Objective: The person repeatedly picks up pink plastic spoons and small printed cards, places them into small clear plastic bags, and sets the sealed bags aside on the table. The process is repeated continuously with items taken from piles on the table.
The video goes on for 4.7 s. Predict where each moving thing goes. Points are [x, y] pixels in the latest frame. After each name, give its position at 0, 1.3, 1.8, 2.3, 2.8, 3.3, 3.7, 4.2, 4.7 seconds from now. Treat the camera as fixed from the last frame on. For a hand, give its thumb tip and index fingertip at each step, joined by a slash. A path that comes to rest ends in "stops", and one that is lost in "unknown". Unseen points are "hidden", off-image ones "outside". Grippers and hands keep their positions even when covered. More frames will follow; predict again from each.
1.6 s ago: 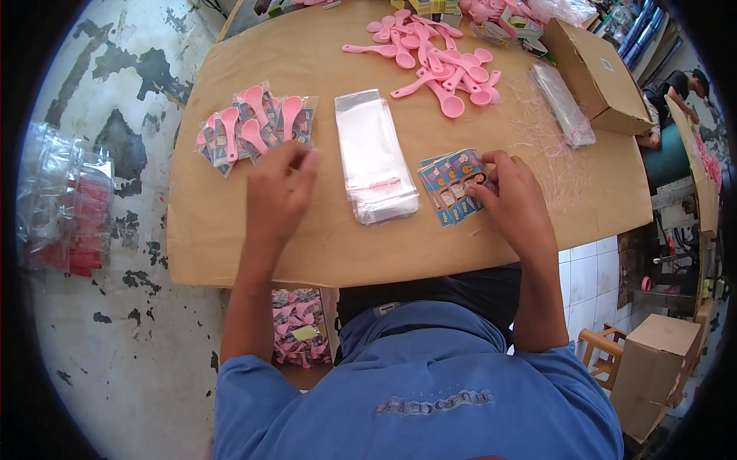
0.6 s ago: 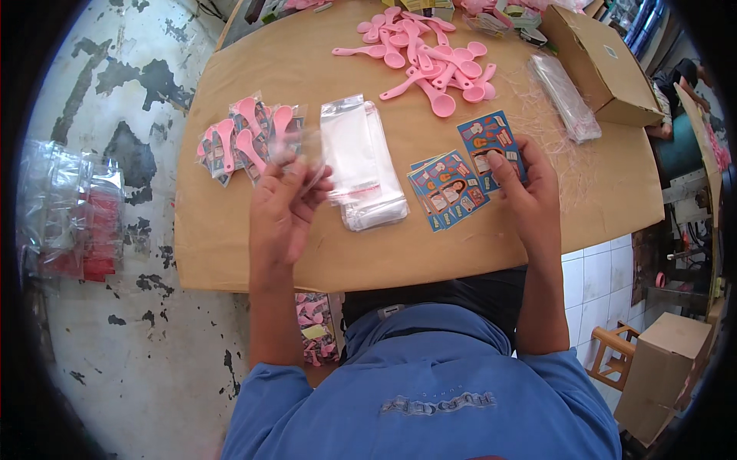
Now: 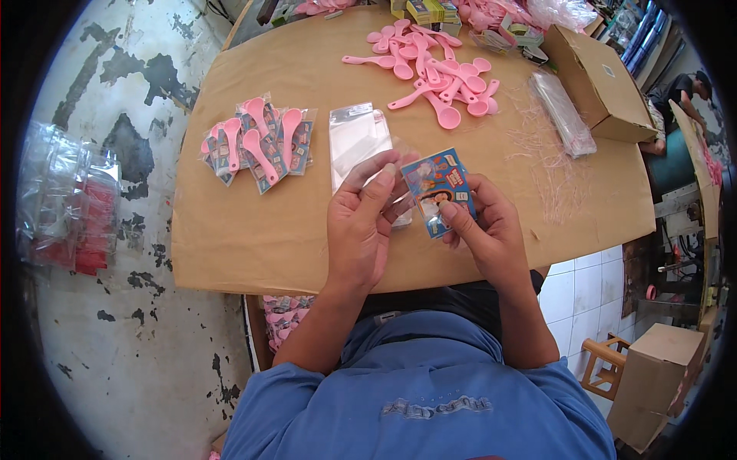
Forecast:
clear plastic bag: [394, 191] [399, 211] [375, 194] [329, 209] [338, 212] [309, 182] [371, 191] [396, 209] [378, 200]
blue printed card: [440, 191] [403, 208] [376, 192] [325, 202] [329, 203] [304, 176] [353, 181] [385, 194] [370, 188]
pink plastic spoon: [418, 93] [418, 93] [418, 93] [418, 93] [440, 85] [453, 162] [398, 201] [374, 181] [355, 178]
left hand: [383, 173]/[391, 153] [376, 173]/[368, 120] [362, 162]/[371, 130] [282, 176]/[305, 152] [290, 179]/[313, 156] [254, 160]/[276, 133] [305, 154]/[333, 130] [350, 155]/[380, 140] [335, 152]/[367, 134]
right hand: [446, 208]/[440, 189] [424, 216]/[431, 211] [425, 216]/[440, 198] [415, 104]/[417, 95] [435, 118]/[438, 108] [483, 188]/[481, 163] [443, 230]/[445, 202] [418, 215]/[436, 184] [456, 219]/[438, 210]

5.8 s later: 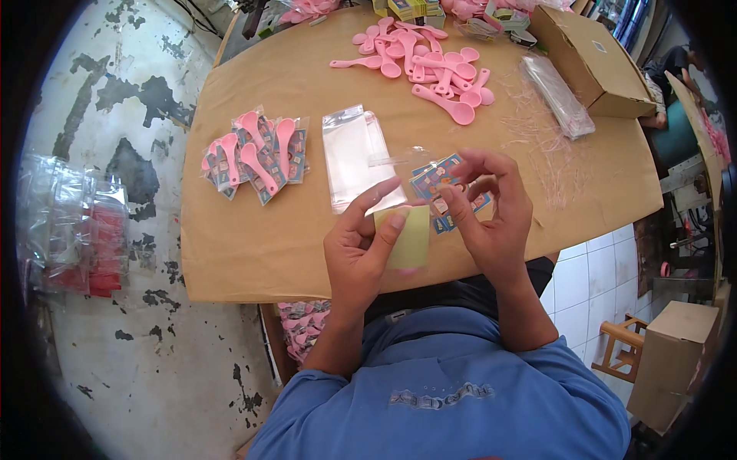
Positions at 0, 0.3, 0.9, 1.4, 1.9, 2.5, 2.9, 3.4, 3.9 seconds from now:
clear plastic bag: [404, 216] [419, 234] [449, 240] [420, 225] [435, 216] [438, 234] [422, 239] [361, 205] [267, 158]
blue printed card: [402, 237] [419, 249] [446, 259] [419, 230] [433, 218] [435, 234] [422, 240] [357, 207] [268, 166]
pink plastic spoon: hidden hidden hidden hidden hidden hidden hidden [358, 206] [266, 150]
left hand: [400, 214]/[392, 178] [423, 229]/[403, 176] [448, 240]/[433, 180] [418, 209]/[420, 189] [415, 204]/[416, 183] [398, 223]/[400, 214] [400, 226]/[383, 200] [352, 217]/[353, 193] [274, 193]/[276, 140]
right hand: [439, 196]/[455, 149] [431, 188]/[429, 166] [497, 157]/[504, 142] [604, 142]/[611, 111] [454, 197]/[446, 190] [467, 204]/[455, 205] [448, 220]/[444, 199] [533, 190]/[527, 177] [576, 121]/[576, 91]

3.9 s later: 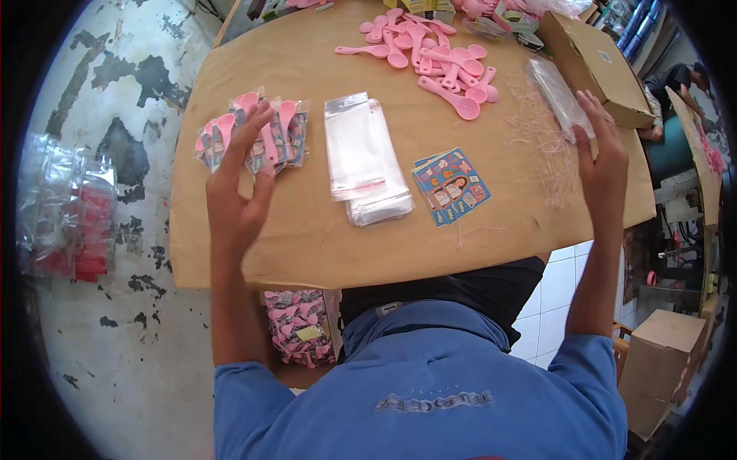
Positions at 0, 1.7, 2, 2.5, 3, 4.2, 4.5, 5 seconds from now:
clear plastic bag: [354, 147] [349, 142] [310, 139] [319, 146] [315, 144] [259, 161] [311, 152] [333, 160]
blue printed card: [451, 183] [455, 179] [458, 175] [463, 156] [372, 178] [365, 183] [379, 165] [396, 186]
left hand: [270, 178]/[276, 122] [337, 162]/[329, 171] [311, 158]/[308, 162] [332, 159]/[330, 147] [325, 164]/[331, 156] [248, 161]/[249, 152] [306, 155]/[303, 145] [328, 151]/[325, 143]
right hand: [577, 125]/[579, 95] [458, 190]/[482, 168] [470, 182]/[484, 169] [475, 154]/[465, 162] [388, 172]/[396, 178] [381, 173]/[390, 178] [399, 166]/[394, 171] [418, 185]/[413, 184]

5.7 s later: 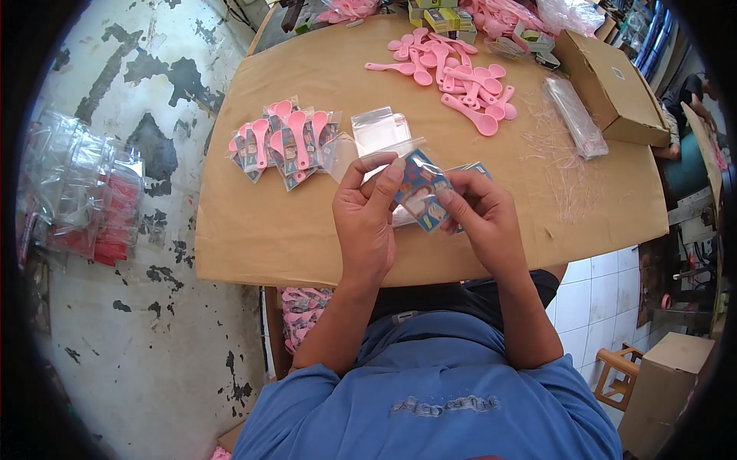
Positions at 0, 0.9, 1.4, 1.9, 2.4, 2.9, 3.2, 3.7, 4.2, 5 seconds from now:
clear plastic bag: [389, 175] [398, 198] [386, 197] [333, 206] [347, 209] [348, 200] [351, 195] [342, 197] [354, 210] [339, 188]
blue printed card: [423, 191] [398, 196] [380, 193] [321, 199] [335, 201] [338, 192] [344, 189] [330, 191] [342, 202] [327, 185]
pink plastic spoon: [472, 114] [472, 114] [472, 114] [472, 114] [472, 114] [472, 114] [472, 114] [472, 114] [481, 127] [496, 153]
left hand: [392, 168]/[389, 154] [386, 161]/[365, 113] [379, 168]/[385, 136] [294, 170]/[306, 147] [306, 165]/[317, 143] [305, 167]/[317, 144] [312, 162]/[331, 138] [295, 168]/[315, 147] [322, 178]/[339, 160] [288, 165]/[306, 141]
right hand: [441, 195]/[436, 185] [426, 202]/[429, 202] [420, 200]/[436, 199] [616, 434]/[405, 449] [659, 387]/outside [640, 376]/[477, 452] [457, 228]/[462, 197] [462, 176]/[460, 155] [443, 109]/[436, 91] [523, 135]/[523, 111]

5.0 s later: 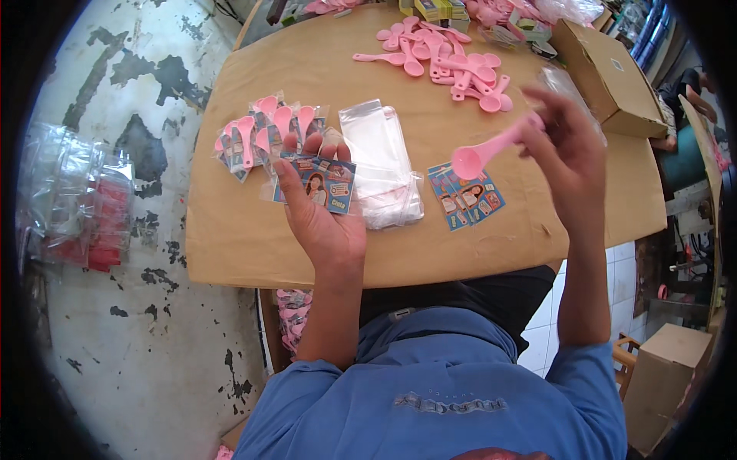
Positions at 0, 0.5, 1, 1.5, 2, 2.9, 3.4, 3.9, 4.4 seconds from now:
clear plastic bag: [328, 186] [364, 178] [413, 191] [429, 199] [453, 184] [459, 197] [441, 203] [447, 203] [452, 217]
blue printed card: [316, 183] [343, 169] [403, 183] [418, 181] [449, 210] [457, 223] [438, 215] [446, 212] [452, 219]
pink plastic spoon: [495, 146] [418, 189] [396, 171] [416, 174] [457, 171] hidden hidden [447, 183] [452, 192]
left hand: [273, 164]/[292, 136] [300, 152]/[323, 117] [376, 149]/[402, 127] [398, 136]/[434, 126] [440, 177]/[443, 142] [460, 208]/[455, 151] [437, 180]/[441, 164] [423, 186]/[430, 167] [414, 200]/[426, 197]
right hand: [525, 128]/[525, 103] [481, 202]/[479, 193] [449, 214]/[468, 174] [468, 201]/[450, 182] [470, 197]/[474, 157] [485, 155]/[490, 142] [508, 179]/[501, 168] [474, 179]/[467, 170] [481, 199]/[476, 197]

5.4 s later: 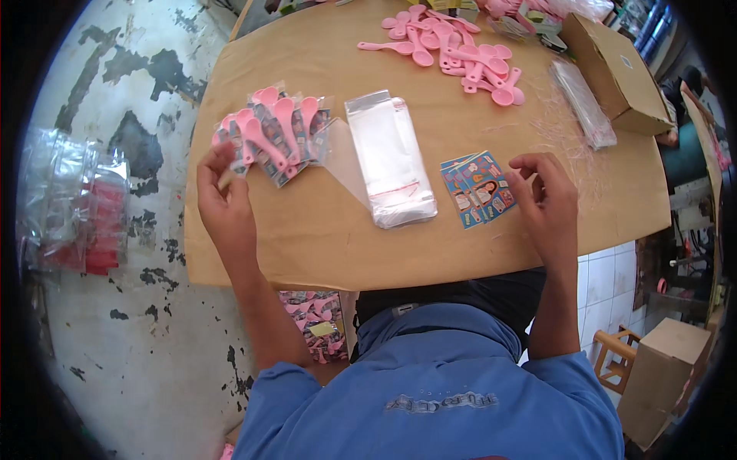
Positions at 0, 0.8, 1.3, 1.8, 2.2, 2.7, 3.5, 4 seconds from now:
clear plastic bag: [343, 159] [312, 134] [287, 172] [385, 173] [414, 176] [422, 184] [428, 203] [358, 191]
blue printed card: [480, 187] [487, 190] [513, 157] [448, 175] [456, 189] [440, 178] [414, 195] [344, 185]
left hand: [245, 165]/[239, 145] [335, 164]/[330, 161] [318, 161]/[316, 147] [386, 155]/[383, 137] [402, 157]/[398, 139] [431, 178]/[429, 161] [418, 174]/[401, 118] [328, 158]/[336, 135]
right hand: [507, 178]/[517, 168] [484, 200]/[503, 172] [509, 153]/[514, 147] [449, 189]/[442, 182] [458, 200]/[453, 191] [466, 193]/[469, 181] [434, 206]/[454, 208] [458, 212]/[462, 205]

